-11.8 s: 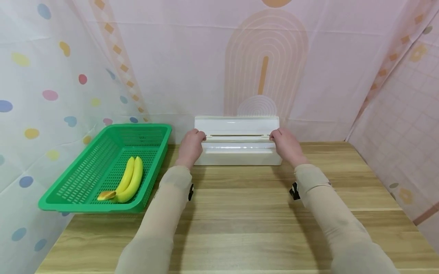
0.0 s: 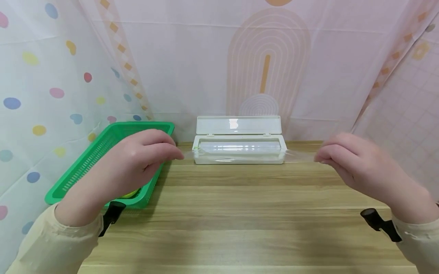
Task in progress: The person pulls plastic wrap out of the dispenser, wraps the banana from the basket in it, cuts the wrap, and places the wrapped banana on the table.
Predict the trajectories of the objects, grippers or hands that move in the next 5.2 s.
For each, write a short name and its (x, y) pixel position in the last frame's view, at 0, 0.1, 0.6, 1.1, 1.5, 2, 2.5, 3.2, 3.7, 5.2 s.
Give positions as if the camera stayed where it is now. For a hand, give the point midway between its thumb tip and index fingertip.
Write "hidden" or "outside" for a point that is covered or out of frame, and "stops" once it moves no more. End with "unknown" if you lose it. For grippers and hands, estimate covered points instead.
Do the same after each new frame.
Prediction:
clear plastic wrap: (244, 155) (244, 157) (244, 169) (243, 182) (242, 189) (242, 198) (241, 202) stops
left hand: (167, 157) (167, 161) (170, 185) (172, 211) (175, 225) (179, 242) (183, 248) (187, 251) stops
right hand: (308, 159) (309, 163) (306, 189) (301, 212) (294, 229) (287, 243) (281, 250) (277, 252) (278, 254) (283, 232)

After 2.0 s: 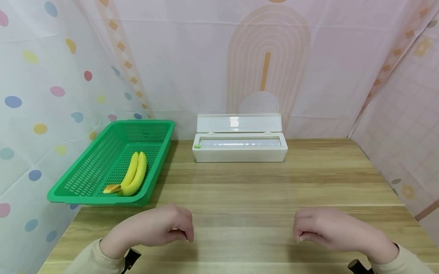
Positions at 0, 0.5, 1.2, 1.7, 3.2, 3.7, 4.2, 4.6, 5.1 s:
left hand: (179, 239) (184, 246) (188, 248) (188, 248) (190, 250) (190, 250) (190, 251) (193, 246) (188, 241)
right hand: (287, 240) (281, 247) (277, 250) (278, 251) (283, 229) (275, 203) (271, 206) stops

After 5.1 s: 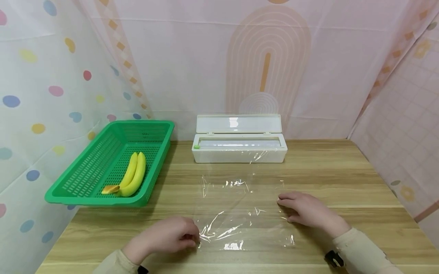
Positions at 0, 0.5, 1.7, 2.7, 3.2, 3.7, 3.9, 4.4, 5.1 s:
left hand: (187, 242) (184, 220) (148, 176) (112, 175) (111, 183) (111, 185) (111, 186) (108, 185) (106, 177)

